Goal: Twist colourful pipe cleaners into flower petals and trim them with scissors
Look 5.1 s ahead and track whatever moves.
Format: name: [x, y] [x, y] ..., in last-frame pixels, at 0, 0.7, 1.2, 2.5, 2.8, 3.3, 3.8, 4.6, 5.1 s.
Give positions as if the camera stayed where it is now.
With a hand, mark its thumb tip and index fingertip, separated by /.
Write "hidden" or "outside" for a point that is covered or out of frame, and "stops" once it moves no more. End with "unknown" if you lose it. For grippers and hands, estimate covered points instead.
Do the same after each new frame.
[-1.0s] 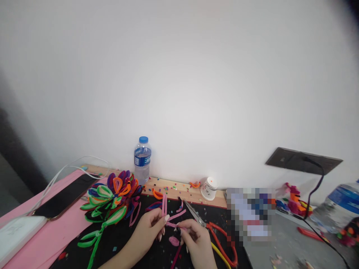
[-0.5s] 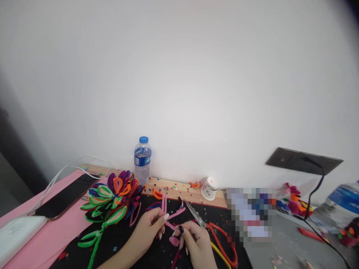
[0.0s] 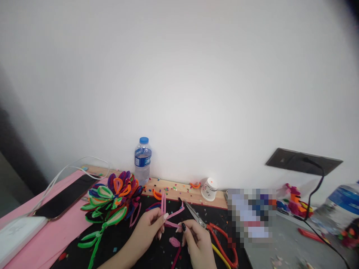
pink pipe cleaner petal: [167, 217] [166, 215] [171, 222] [175, 230] [174, 231] [175, 231] [175, 230] [178, 234] [177, 236]
left hand: [169, 213]/[162, 225] [167, 211]/[161, 224] [173, 220]/[168, 232] [174, 231]/[172, 253] [173, 225]/[173, 243] [174, 224]/[175, 240] [176, 231]/[175, 250] [177, 238]/[171, 259] [177, 237]/[170, 260]
right hand: [184, 225]/[180, 233] [182, 224]/[179, 235] [179, 227]/[176, 239] [175, 231]/[177, 237] [179, 225]/[178, 231] [180, 224]/[179, 230] [176, 230]/[179, 236] [175, 233]/[179, 235] [175, 232]/[178, 232]

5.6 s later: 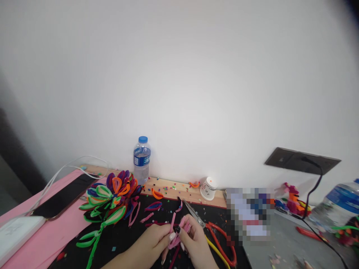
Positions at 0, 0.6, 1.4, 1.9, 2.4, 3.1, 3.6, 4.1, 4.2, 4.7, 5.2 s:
left hand: [175, 232]/[171, 251] [177, 233]/[180, 252] [176, 235]/[172, 257] [173, 225]/[174, 232] [173, 230]/[172, 248] [174, 227]/[180, 231] [177, 238]/[182, 233] [169, 236]/[175, 238] [168, 237]/[174, 241] [164, 236]/[169, 239] [163, 234]/[171, 227]
right hand: [178, 228]/[181, 233] [175, 229]/[177, 233] [177, 226]/[182, 235] [176, 227]/[178, 233] [176, 226]/[179, 232] [182, 220]/[183, 226] [183, 220]/[184, 225] [180, 222]/[182, 231] [179, 224]/[181, 233] [178, 230]/[180, 240] [179, 233]/[180, 246]

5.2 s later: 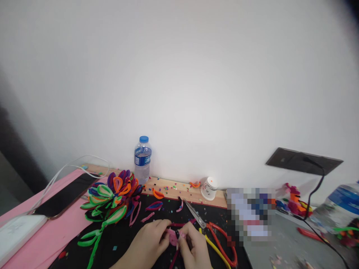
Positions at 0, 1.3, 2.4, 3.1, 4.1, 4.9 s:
left hand: [164, 233]/[172, 227] [167, 233]/[175, 228] [175, 234]/[177, 234] [174, 235]/[174, 247] [172, 237]/[172, 249] [171, 239]/[170, 251]
right hand: [180, 233]/[180, 246] [179, 232]/[180, 245] [183, 224]/[183, 227] [178, 231]/[178, 240] [180, 235]/[179, 248] [180, 234]/[177, 245]

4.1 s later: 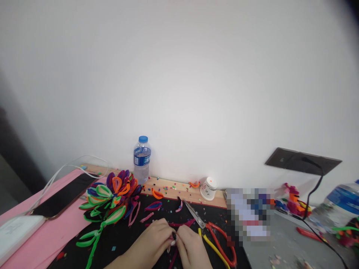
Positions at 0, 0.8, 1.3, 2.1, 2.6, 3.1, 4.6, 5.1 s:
pink pipe cleaner petal: [174, 238] [174, 241] [174, 242] [167, 234] [165, 220] [165, 216] [161, 209] [162, 209]
scissors with red and yellow handles: [209, 230] [209, 230] [209, 230] [209, 230] [203, 228] [207, 221] [186, 232] [188, 232]
left hand: [171, 237]/[171, 249] [170, 239]/[169, 251] [175, 240]/[166, 263] [174, 225]/[174, 241] [167, 215]/[168, 227] [167, 212]/[169, 223] [162, 209]/[164, 221] [163, 208]/[166, 220]
right hand: [179, 235]/[179, 248] [179, 235]/[177, 245] [181, 237]/[175, 245] [187, 227]/[186, 238] [207, 230]/[204, 225] [218, 232]/[213, 223] [188, 240]/[197, 246] [192, 250]/[195, 243]

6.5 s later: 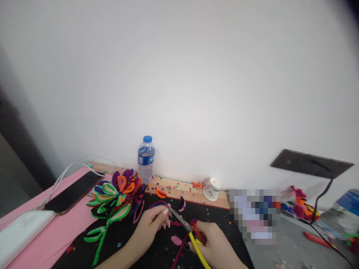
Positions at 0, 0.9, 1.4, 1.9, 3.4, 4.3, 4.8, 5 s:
pink pipe cleaner petal: [167, 210] [167, 211] [161, 213] [164, 210] [162, 224] [163, 225] [160, 213] [162, 208]
scissors with red and yellow handles: [191, 232] [193, 231] [191, 231] [189, 233] [194, 235] [194, 231] [196, 225] [198, 225]
left hand: [168, 209]/[169, 224] [170, 208]/[172, 212] [164, 212]/[167, 213] [163, 209]/[165, 213] [168, 219]/[169, 218] [165, 219]/[167, 217] [165, 205]/[162, 216] [167, 204]/[165, 213]
right hand: [194, 243]/[199, 244] [195, 243]/[202, 245] [192, 244]/[200, 247] [188, 244]/[198, 251] [196, 251]/[203, 246] [198, 244]/[198, 235] [199, 236]/[200, 226] [200, 235]/[205, 234]

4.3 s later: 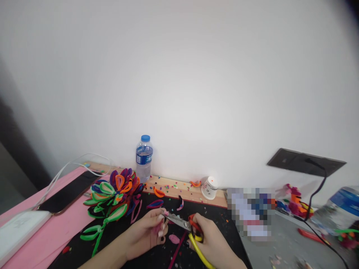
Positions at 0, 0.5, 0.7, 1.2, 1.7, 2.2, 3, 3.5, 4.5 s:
pink pipe cleaner petal: [161, 223] [158, 212] [160, 207] [162, 207] [162, 208] stops
scissors with red and yellow handles: [191, 229] [194, 223] [195, 223] [191, 230] stops
left hand: [163, 217]/[165, 215] [163, 204]/[160, 215] [165, 203]/[163, 212] [163, 206]/[165, 211] [164, 209]/[166, 214] stops
right hand: [196, 242]/[196, 233] [197, 234]/[198, 224] [198, 233]/[202, 232] [193, 242]/[199, 240] [190, 244]/[198, 240] [192, 244]/[197, 238] [189, 242]/[197, 237] [193, 245]/[198, 236] [191, 243]/[198, 238]

